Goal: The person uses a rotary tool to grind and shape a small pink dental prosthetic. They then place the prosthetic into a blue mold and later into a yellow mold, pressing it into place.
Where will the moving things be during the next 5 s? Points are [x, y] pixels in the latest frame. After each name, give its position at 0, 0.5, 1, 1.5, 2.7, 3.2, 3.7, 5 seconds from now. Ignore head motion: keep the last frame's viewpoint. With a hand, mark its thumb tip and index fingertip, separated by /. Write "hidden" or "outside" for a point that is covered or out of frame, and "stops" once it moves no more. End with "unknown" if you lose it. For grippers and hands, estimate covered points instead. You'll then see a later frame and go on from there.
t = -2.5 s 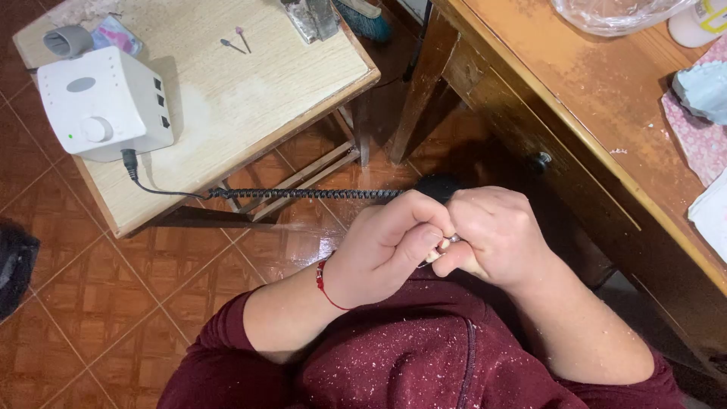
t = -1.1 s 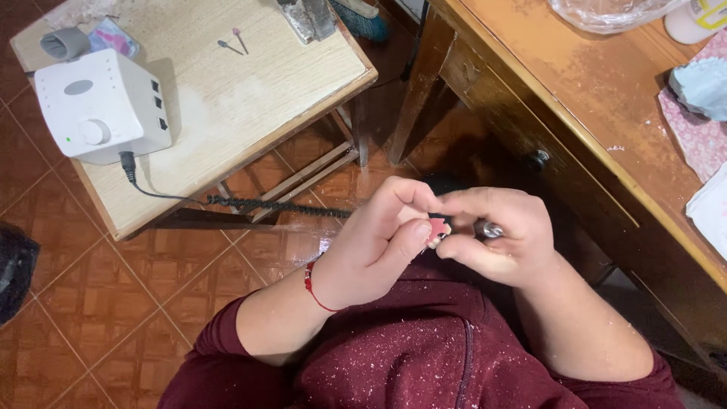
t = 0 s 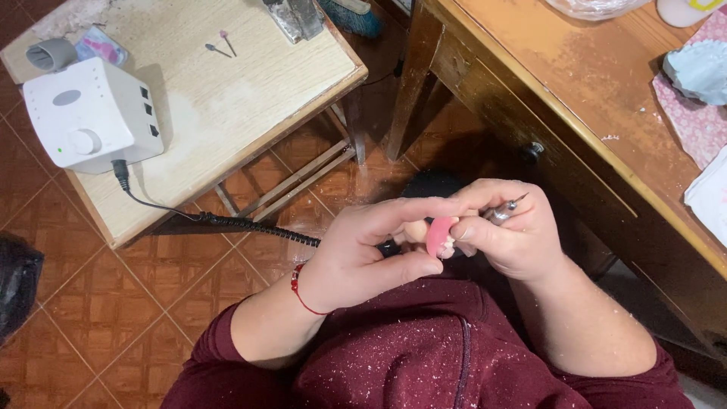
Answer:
pink dental prosthetic: [441, 236] [431, 236] [422, 239] [431, 219] [426, 236] [425, 221] [410, 230] [215, 121]
corded rotary handpiece: [493, 217] [489, 222] [480, 227] [496, 211] [480, 224] [485, 225] [461, 226] [384, 183]
thin metal bur: [519, 199] [510, 207] [514, 203] [518, 200] [497, 215] hidden hidden [354, 136]
left hand: [436, 267]/[452, 209] [436, 260]/[440, 207] [429, 255]/[424, 227] [412, 216]/[437, 212] [431, 255]/[428, 222] [419, 232]/[417, 219] [397, 217]/[407, 221] [239, 143]/[179, 101]
right hand: [462, 228]/[449, 213] [453, 233]/[440, 218] [442, 229]/[435, 230] [454, 208]/[449, 203] [444, 225]/[439, 230] [444, 230]/[442, 225] [442, 232]/[441, 232] [375, 215]/[381, 192]

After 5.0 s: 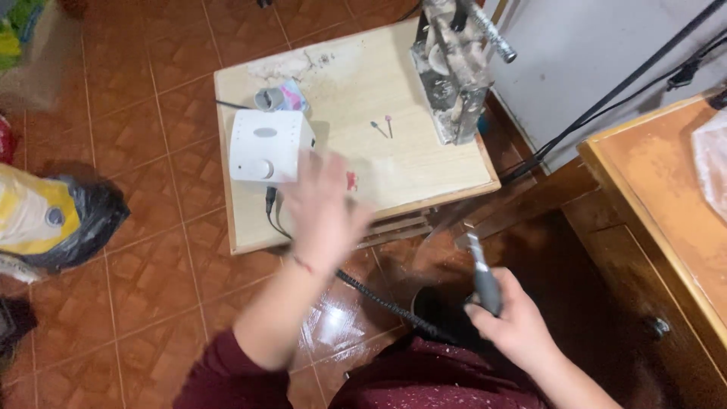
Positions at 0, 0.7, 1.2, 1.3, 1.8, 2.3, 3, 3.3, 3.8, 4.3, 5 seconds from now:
pink dental prosthetic: [351, 181] [351, 181] [351, 181] [351, 181] [351, 181] [351, 181] [351, 181] [351, 181] [351, 181] [351, 181] [439, 243]
corded rotary handpiece: [485, 281] [454, 264] [468, 266] [473, 264] [489, 270] [510, 271] [506, 288] [512, 285] [543, 279] [558, 295] [565, 302]
thin metal bur: [467, 226] [425, 213] [428, 183] [428, 177] [431, 146] stops
blue-gray tipped grinding bit: [378, 128] [378, 128] [378, 128] [378, 128] [412, 147] [453, 169] [499, 241] [505, 242] [544, 230] [580, 257] [582, 280]
left hand: [369, 204]/[336, 156] [486, 273]/[493, 277] [422, 145]/[419, 147] [426, 144]/[419, 142] [373, 127]/[368, 126] [450, 178]/[454, 162] [495, 241]/[491, 226] [508, 250]/[502, 237] [405, 202]/[390, 155] [308, 150]/[298, 116] [375, 186]/[376, 178]
right hand: [468, 308]/[478, 286] [442, 301]/[443, 292] [451, 300]/[461, 296] [456, 297]/[470, 294] [468, 300]/[484, 301] [486, 292]/[487, 259] [485, 304]/[486, 280] [505, 294]/[509, 288] [534, 290]/[516, 270] [528, 303]/[533, 301] [536, 305]/[532, 320]

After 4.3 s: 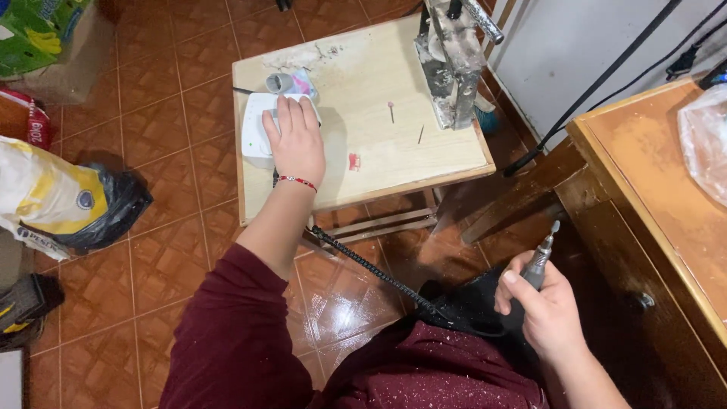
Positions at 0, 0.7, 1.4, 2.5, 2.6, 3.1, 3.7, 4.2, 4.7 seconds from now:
pink dental prosthetic: [354, 161] [429, 215] [535, 291] [523, 299] [527, 297] [523, 288] stops
corded rotary handpiece: [535, 268] [540, 274] [597, 297] [577, 303] [581, 303] [551, 300] [542, 298] stops
blue-gray tipped grinding bit: [554, 228] [555, 249] [643, 275] [603, 282] [602, 279] [538, 286] [529, 288] stops
left hand: [308, 130]/[300, 97] [369, 166]/[371, 158] [519, 315]/[548, 263] [521, 323]/[540, 284] [519, 324]/[538, 284] [519, 314]/[531, 268] stops
right hand: [506, 276]/[511, 275] [513, 276]/[509, 292] [548, 293]/[536, 294] [537, 298]/[545, 297] [543, 302]/[551, 288] [520, 308]/[550, 306] [516, 306]/[549, 307] [516, 303]/[550, 302] [515, 305]/[555, 305]

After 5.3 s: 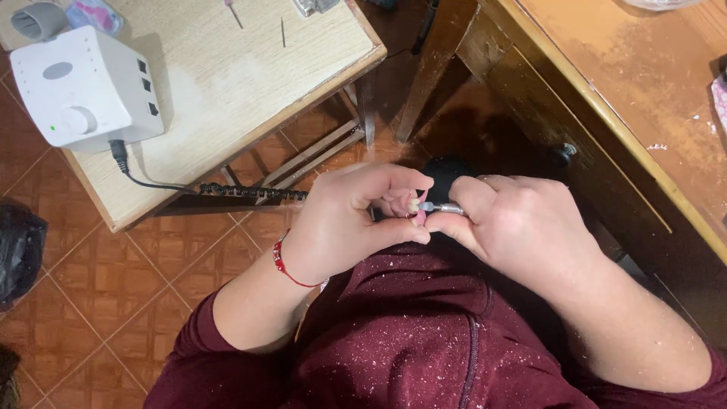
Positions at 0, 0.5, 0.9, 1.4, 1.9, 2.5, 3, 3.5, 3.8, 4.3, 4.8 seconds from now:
right hand: [427, 225]/[472, 211] [427, 224]/[467, 208] [427, 224]/[465, 204] [428, 222]/[472, 210] [427, 223]/[473, 211] [426, 224]/[483, 214] [426, 216]/[480, 207] [424, 216]/[479, 207] [421, 217]/[466, 201] [421, 216]/[459, 196] [418, 215]/[468, 199]

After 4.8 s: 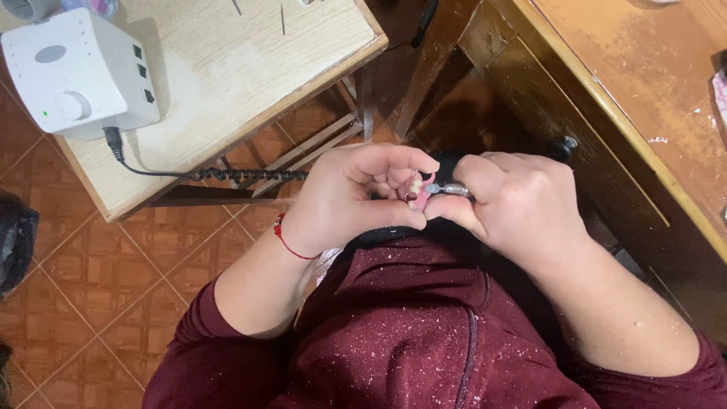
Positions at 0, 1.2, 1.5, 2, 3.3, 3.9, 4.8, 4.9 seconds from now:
corded rotary handpiece: [458, 190] [459, 187] [466, 186] [471, 178] [456, 188] [453, 187] stops
blue-gray tipped grinding bit: [434, 189] [437, 185] [445, 184] [453, 174] [439, 187] [433, 184] [427, 179] [426, 181]
left hand: [420, 221]/[431, 170] [419, 216]/[431, 167] [420, 214]/[435, 153] [410, 192]/[414, 181] [412, 194]/[420, 192] [407, 192]/[415, 188] stops
right hand: [422, 208]/[474, 193] [421, 204]/[465, 185] [423, 199]/[469, 182] [432, 202]/[467, 185] [418, 214]/[457, 196] [415, 212]/[458, 196] [412, 208]/[452, 187] [413, 210]/[458, 191]

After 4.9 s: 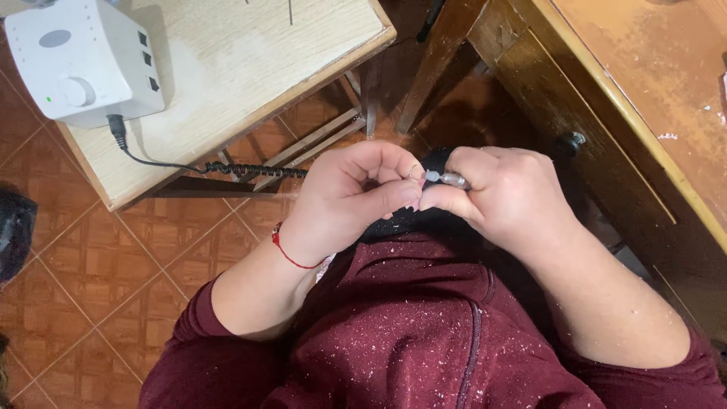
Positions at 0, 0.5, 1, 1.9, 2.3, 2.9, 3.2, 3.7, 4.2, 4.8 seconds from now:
pink dental prosthetic: [419, 191] [416, 186] [419, 187] [426, 191] [429, 181] [427, 173] [426, 175] [430, 174] [434, 196] [435, 202]
corded rotary handpiece: [456, 180] [446, 192] [448, 191] [460, 184] [465, 181] [458, 193] [463, 181] [464, 188] [464, 184] [460, 197]
blue-gray tipped grinding bit: [433, 176] [423, 191] [425, 190] [441, 181] [447, 176] [439, 196] [444, 182] [447, 191] [448, 187] [446, 203]
left hand: [412, 191]/[418, 181] [409, 187]/[415, 177] [409, 184]/[417, 175] [416, 183]/[425, 172] [414, 183]/[417, 166] [415, 180]/[410, 164] [414, 181]/[410, 166] [417, 180]/[412, 164] [421, 194]/[425, 181] [422, 199]/[429, 187]
right hand: [418, 205]/[464, 187] [414, 206]/[463, 196] [416, 205]/[464, 197] [424, 202]/[462, 188] [419, 215]/[465, 187] [409, 202]/[467, 188] [412, 192]/[467, 181] [412, 199]/[468, 181] [418, 227]/[466, 186] [414, 231]/[468, 195]

